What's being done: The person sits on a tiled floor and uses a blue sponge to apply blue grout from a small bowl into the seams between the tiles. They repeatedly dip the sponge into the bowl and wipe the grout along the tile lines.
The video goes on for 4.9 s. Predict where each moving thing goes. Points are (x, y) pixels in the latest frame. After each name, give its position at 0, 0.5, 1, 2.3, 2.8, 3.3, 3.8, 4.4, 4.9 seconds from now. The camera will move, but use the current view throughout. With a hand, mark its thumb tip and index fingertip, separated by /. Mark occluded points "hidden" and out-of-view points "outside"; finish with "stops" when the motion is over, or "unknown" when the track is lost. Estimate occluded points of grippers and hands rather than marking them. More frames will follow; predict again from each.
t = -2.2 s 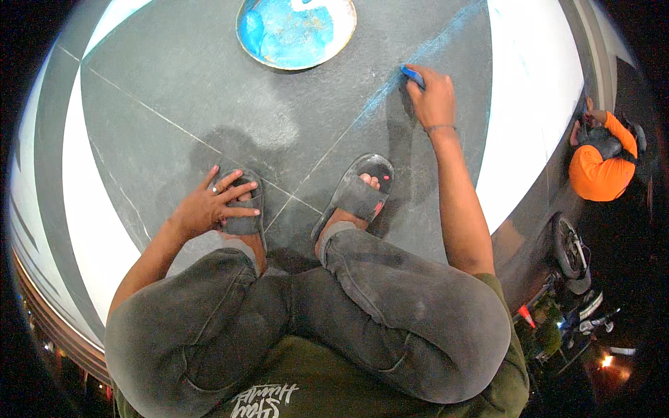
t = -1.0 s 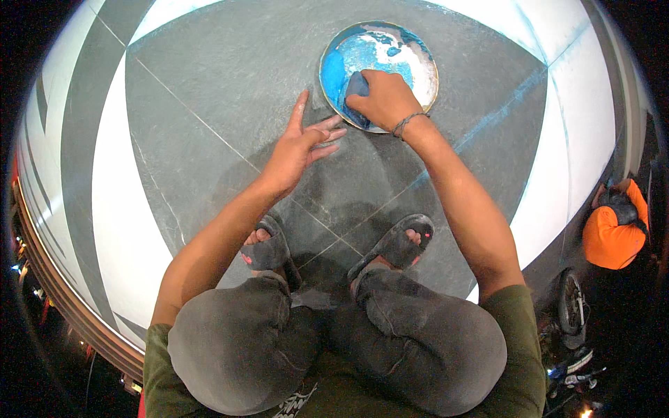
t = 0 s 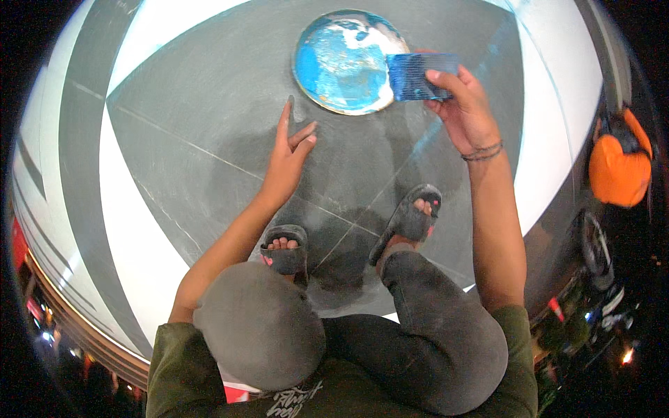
blue rectangular grout sponge: (422, 77) (419, 187) (387, 198) (438, 125) (395, 183) (422, 151) (411, 161) (334, 72) (334, 75)
left hand: (311, 139)/(289, 106) (310, 169)/(319, 134) (312, 178)/(317, 144) (313, 184)/(322, 147) (310, 184)/(319, 147) (311, 184)/(319, 150) (308, 133)/(291, 94) (323, 122)/(301, 82) unknown
right hand: (428, 73)/(419, 61) (419, 196)/(421, 174) (391, 204)/(388, 187) (434, 132)/(440, 123) (395, 193)/(392, 176) (415, 166)/(415, 147) (405, 174)/(403, 155) (330, 82)/(341, 58) (329, 71)/(334, 65)

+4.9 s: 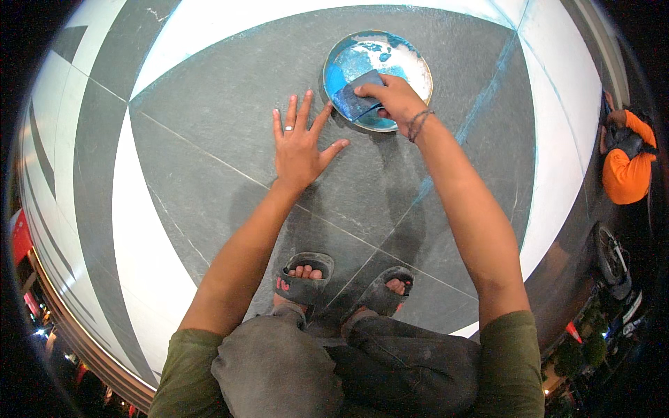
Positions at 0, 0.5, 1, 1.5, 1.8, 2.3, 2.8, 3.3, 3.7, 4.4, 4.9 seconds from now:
blue rectangular grout sponge: (359, 95) (437, 200) (413, 230) (401, 233) (418, 116) (356, 91) (415, 106) (416, 221) (395, 246) (410, 210) (405, 224)
right hand: (354, 90)/(358, 87) (434, 209)/(434, 187) (414, 235)/(411, 218) (401, 240)/(400, 223) (408, 126)/(414, 107) (349, 97)/(361, 86) (421, 101)/(413, 94) (417, 232)/(416, 210) (401, 251)/(398, 231) (415, 219)/(411, 201) (401, 243)/(396, 222)

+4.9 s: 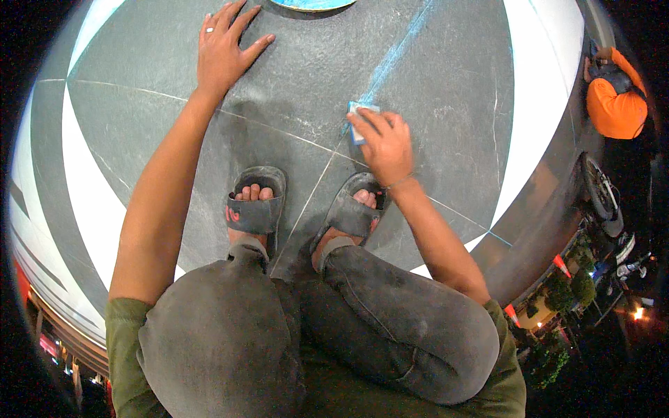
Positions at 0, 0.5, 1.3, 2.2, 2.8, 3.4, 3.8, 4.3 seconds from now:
blue rectangular grout sponge: (362, 122) (376, 129) (339, 155) (345, 142) (338, 174) (365, 129) (335, 159) (339, 168)
left hand: (270, 35)/(260, 6) (264, 41)/(249, 11) (262, 42)/(249, 10) (260, 55)/(251, 23) (252, 65)/(244, 33) (252, 65)/(243, 32) unknown
right hand: (362, 146)/(350, 120) (367, 140)/(368, 116) (346, 163)/(337, 142) (351, 153)/(342, 131) (344, 176)/(335, 156) (362, 137)/(357, 117) (343, 169)/(330, 147) (343, 183)/(327, 163)

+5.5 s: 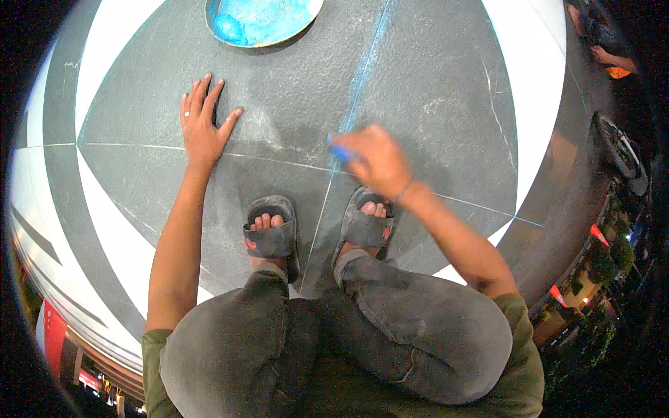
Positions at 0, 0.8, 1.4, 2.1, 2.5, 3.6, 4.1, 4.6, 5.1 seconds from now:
blue rectangular grout sponge: (344, 153) (359, 145) (337, 175) (334, 193) (343, 182) (349, 181) (355, 175) (339, 181) (346, 182)
right hand: (354, 154)/(341, 133) (362, 156)/(352, 137) (346, 185)/(329, 167) (333, 204)/(325, 186) (347, 193)/(335, 172) (356, 193)/(338, 179) (355, 189)/(348, 168) (342, 199)/(328, 179) (343, 193)/(339, 171)

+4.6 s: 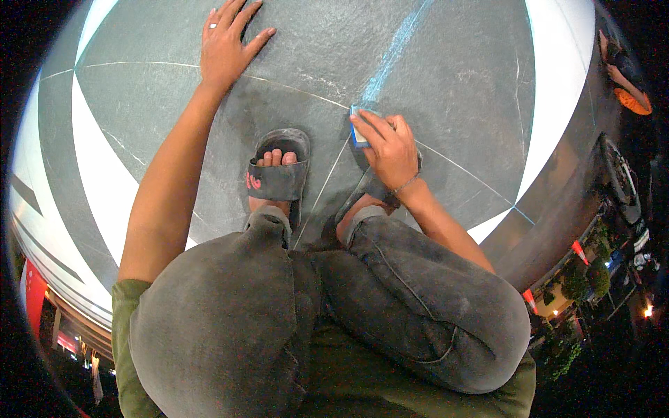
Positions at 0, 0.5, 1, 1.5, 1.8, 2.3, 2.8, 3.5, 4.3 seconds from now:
blue rectangular grout sponge: (363, 126) (369, 130) (366, 128) (361, 136) (349, 157) (354, 147) (359, 130) (354, 157) (344, 172)
right hand: (362, 146)/(352, 122) (364, 141)/(364, 117) (369, 147)/(358, 118) (366, 157)/(351, 130) (362, 167)/(346, 144) (362, 165)/(346, 150) (374, 134)/(360, 124) (363, 165)/(348, 146) (352, 184)/(336, 163)

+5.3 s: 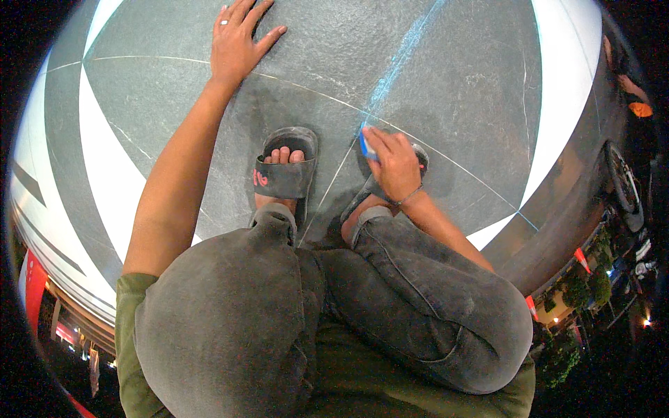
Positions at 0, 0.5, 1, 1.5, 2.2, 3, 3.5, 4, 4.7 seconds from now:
blue rectangular grout sponge: (369, 145) (376, 144) (369, 155) (358, 161) (358, 157) (367, 150) (356, 165) (353, 172) (365, 163)
right hand: (371, 159)/(365, 130) (373, 160)/(366, 134) (377, 172)/(359, 151) (366, 176)/(347, 161) (362, 173)/(347, 151) (373, 164)/(357, 142) (362, 182)/(346, 169) (359, 186)/(342, 171) (371, 179)/(354, 164)

